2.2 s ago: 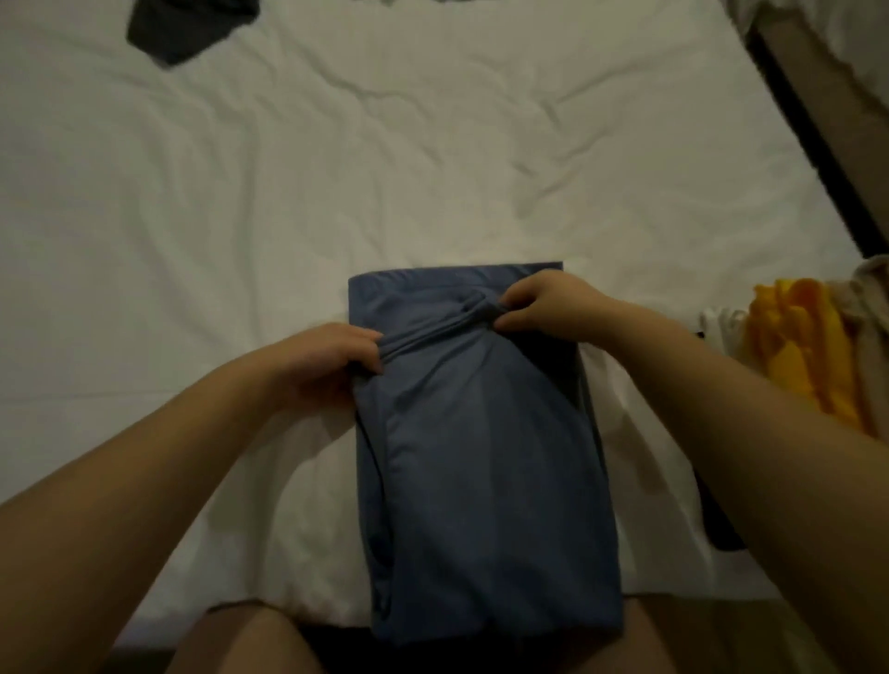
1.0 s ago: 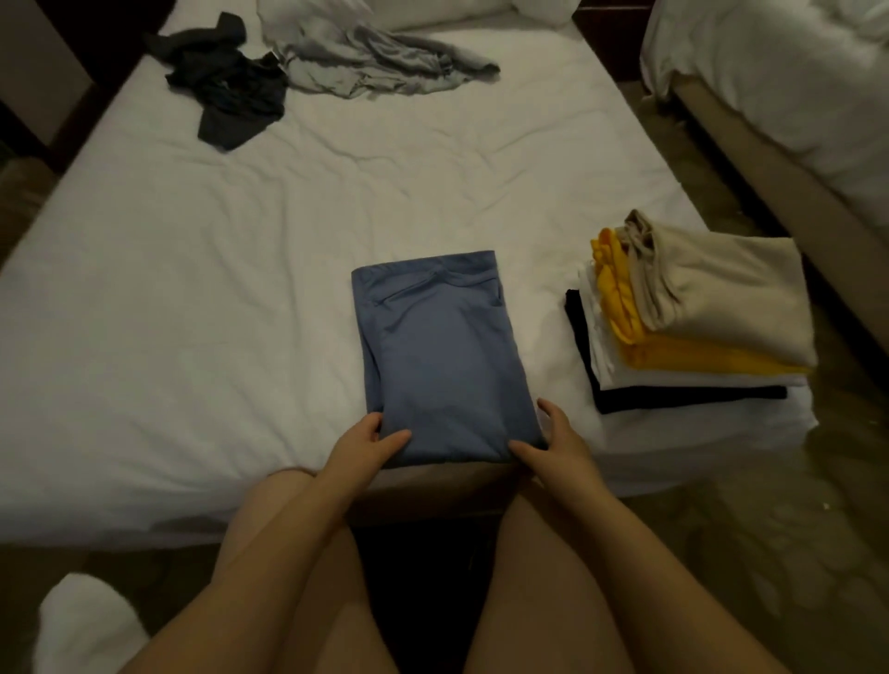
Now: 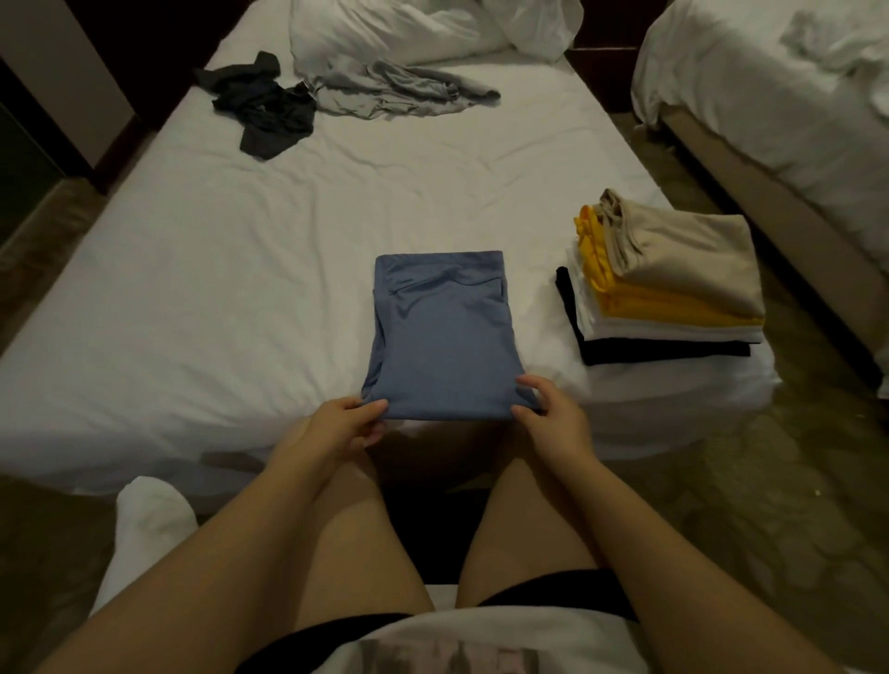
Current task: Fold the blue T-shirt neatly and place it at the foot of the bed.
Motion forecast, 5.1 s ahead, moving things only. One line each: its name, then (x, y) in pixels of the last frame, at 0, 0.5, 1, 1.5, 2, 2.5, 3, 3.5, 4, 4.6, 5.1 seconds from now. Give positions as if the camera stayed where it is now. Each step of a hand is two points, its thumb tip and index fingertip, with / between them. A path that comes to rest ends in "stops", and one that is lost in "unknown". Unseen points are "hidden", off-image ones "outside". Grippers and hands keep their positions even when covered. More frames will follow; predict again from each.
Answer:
blue T-shirt: (444, 338) (440, 349) (440, 359) (441, 355) (442, 348) (441, 351) (439, 346) (439, 352) (441, 355) (436, 368) (434, 364)
left hand: (387, 404)/(385, 408) (363, 420)/(361, 416) (371, 426)/(375, 423) (397, 319)/(378, 321) (397, 290)/(401, 279) (392, 282)/(401, 272) (390, 327)/(382, 327) (390, 446)/(361, 384) (366, 437)/(386, 403) (364, 446)/(374, 419) (346, 439)/(359, 424)
right hand: (513, 404)/(513, 379) (517, 434)/(510, 406) (502, 420)/(504, 404) (488, 321)/(502, 299) (496, 277)/(502, 267) (490, 280)/(497, 266) (487, 349)/(513, 331) (496, 425)/(511, 375) (518, 416)/(505, 404) (499, 440)/(485, 414) (505, 428)/(498, 419)

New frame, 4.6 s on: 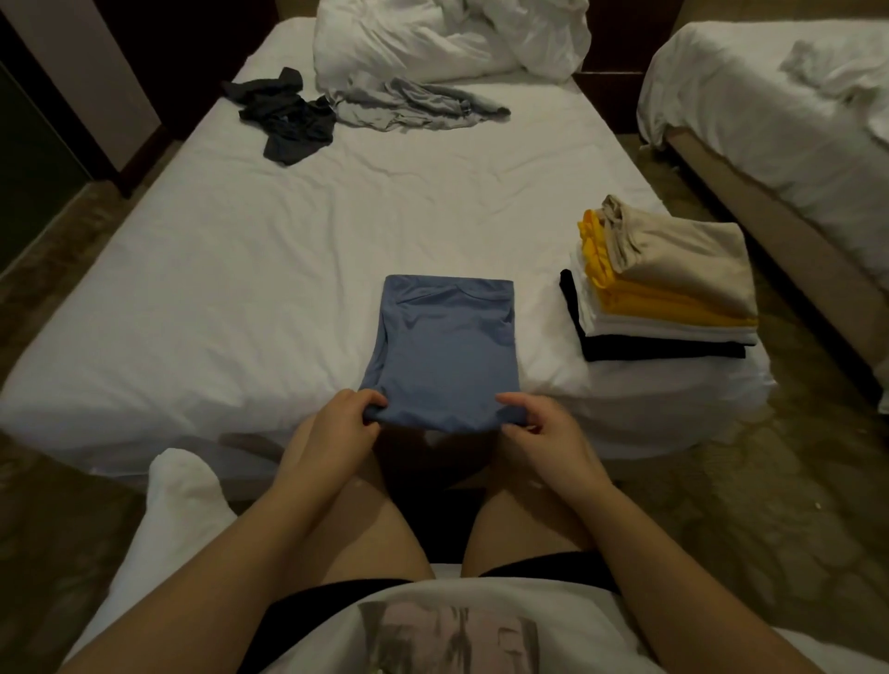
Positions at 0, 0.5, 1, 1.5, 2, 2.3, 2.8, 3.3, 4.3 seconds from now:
blue T-shirt: (444, 354) (443, 351) (449, 328) (449, 326) (448, 327) (447, 319) (448, 321) (451, 319) (508, 271)
left hand: (374, 427)/(384, 402) (358, 419)/(370, 406) (392, 333)/(392, 330) (400, 273)/(397, 287) (427, 329)/(414, 312) (419, 305)/(413, 300) (411, 299)/(398, 304) (399, 292)/(391, 297) (459, 251)/(448, 222)
right hand: (503, 422)/(490, 397) (508, 411)/(502, 404) (522, 334)/(515, 336) (505, 285)/(503, 292) (513, 286)/(515, 287) (491, 316)/(517, 292) (503, 311)/(522, 290) (508, 304)/(518, 284) (561, 257)/(557, 219)

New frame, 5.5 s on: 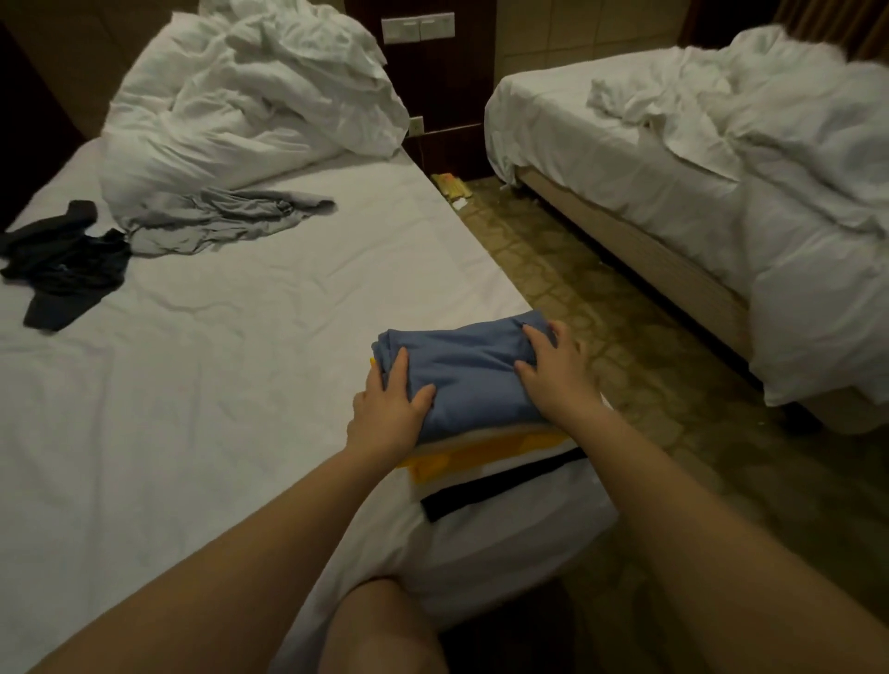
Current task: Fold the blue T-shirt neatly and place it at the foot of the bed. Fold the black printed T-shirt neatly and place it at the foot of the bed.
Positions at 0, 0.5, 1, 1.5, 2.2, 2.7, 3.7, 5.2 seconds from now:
black printed T-shirt: (64, 264) (64, 264) (64, 264) (64, 264) (64, 264) (39, 260) (13, 494) outside
left hand: (430, 375)/(398, 340) (329, 350)/(322, 304) (4, 449)/(5, 416) (76, 353)/(66, 343) (76, 320)/(58, 315) (62, 318)/(73, 341) (130, 546)/(152, 540) unknown
right hand: (516, 355)/(526, 322) (434, 328)/(432, 266) (187, 393)/(196, 349) (163, 332)/(174, 312) (125, 311)/(141, 288) (108, 317)/(131, 294) (102, 427)/(126, 404) outside

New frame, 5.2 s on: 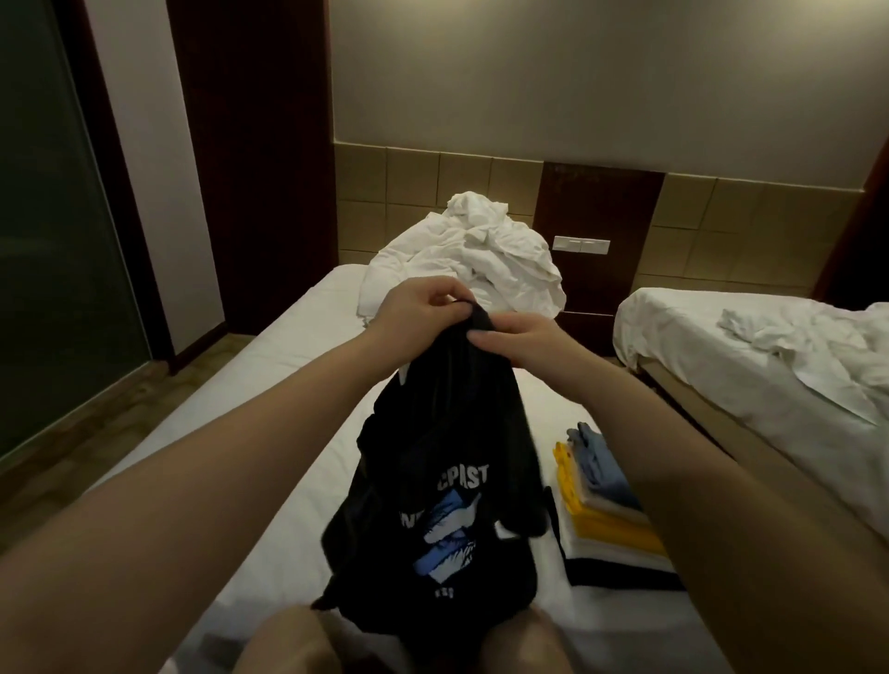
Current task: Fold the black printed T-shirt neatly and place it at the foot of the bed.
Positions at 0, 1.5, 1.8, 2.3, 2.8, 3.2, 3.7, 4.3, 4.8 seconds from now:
black printed T-shirt: (444, 486) (431, 467) (441, 464) (405, 375) (360, 391) (388, 398) (410, 356) (404, 333) (442, 345)
left hand: (467, 305)/(477, 305) (297, 322)/(318, 316) (292, 282)/(308, 271) (225, 79)/(244, 87) (224, 53)/(248, 80) (291, 131)/(299, 143) (319, 131)/(319, 146) (303, 80)/(312, 94) (349, 135)/(356, 159)
right hand: (471, 338)/(461, 340) (561, 281)/(530, 280) (542, 281)/(543, 280) (583, 171)/(562, 172) (557, 201)/(543, 202) (537, 246)/(544, 243) (540, 144)/(529, 170) (552, 119)/(535, 130) (572, 151)/(557, 162)

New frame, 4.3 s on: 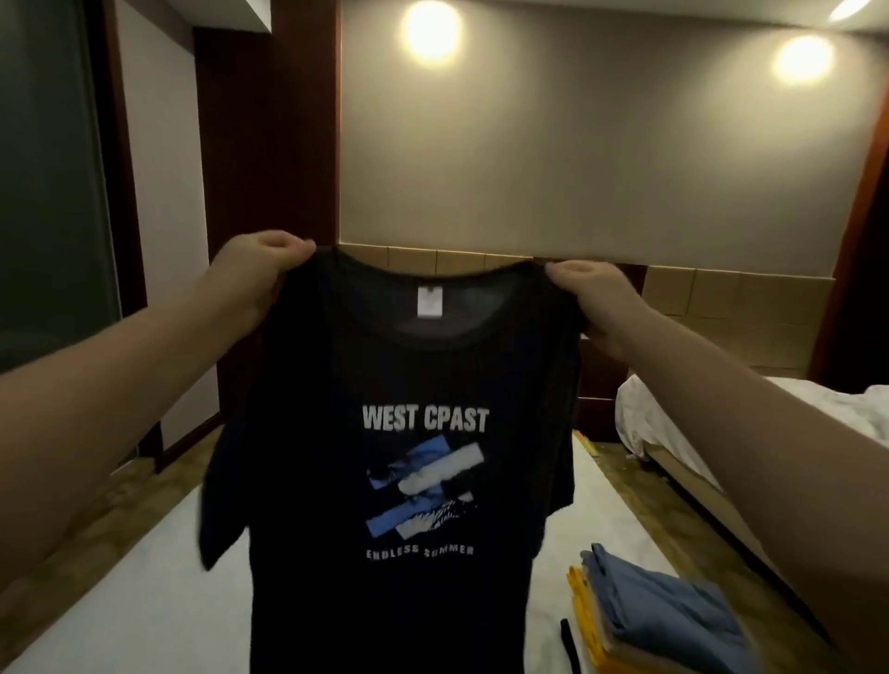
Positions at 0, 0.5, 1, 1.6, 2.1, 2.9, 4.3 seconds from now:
black printed T-shirt: (406, 466) (444, 476) (440, 614) (422, 658) (423, 647) (448, 471) (423, 549)
left hand: (317, 241)/(325, 253) (357, 286)/(363, 306) (437, 445)/(446, 455) (418, 462)/(433, 472) (417, 474)/(444, 485) (425, 332)/(434, 354) (373, 388)/(382, 382)
right hand: (544, 267)/(528, 276) (564, 292)/(551, 300) (446, 443)/(437, 448) (425, 475)/(412, 467) (429, 483)/(455, 457) (416, 300)/(438, 300) (505, 439)/(494, 418)

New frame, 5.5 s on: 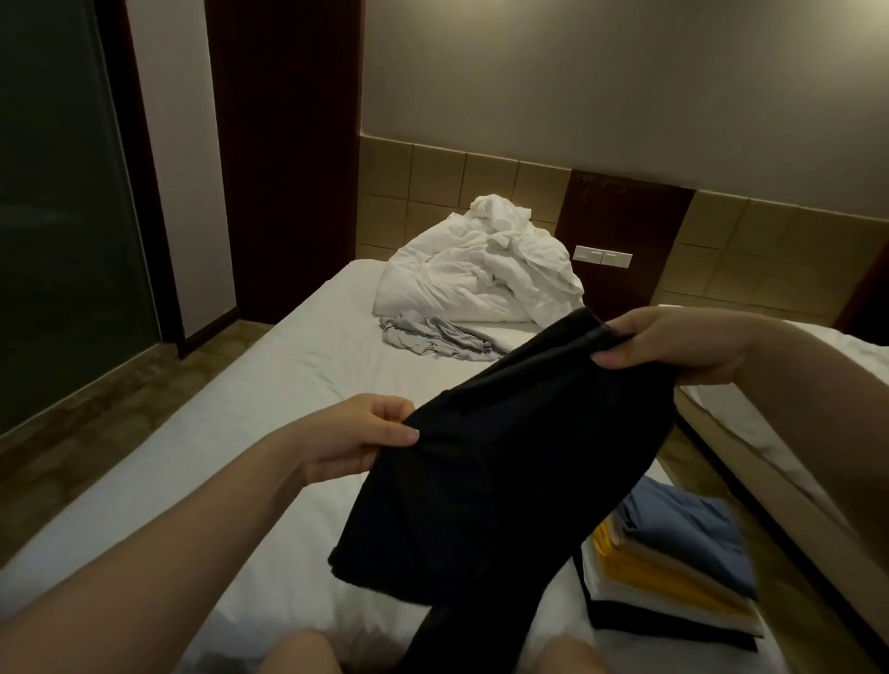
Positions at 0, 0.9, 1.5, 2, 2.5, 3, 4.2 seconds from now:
black printed T-shirt: (514, 472) (529, 443) (537, 462) (536, 445) (558, 418) (553, 432) (529, 194)
left hand: (423, 449)/(419, 436) (440, 400)/(404, 385) (424, 348)/(431, 353) (436, 305)/(436, 294) (436, 280)/(445, 274) (442, 276)/(446, 278) (449, 129)/(448, 128)
right hand: (600, 376)/(572, 373) (594, 331)/(568, 334) (620, 396)/(603, 376) (642, 327)/(665, 317) (683, 295)/(700, 288) (677, 295)/(673, 291) (604, 139)/(602, 144)

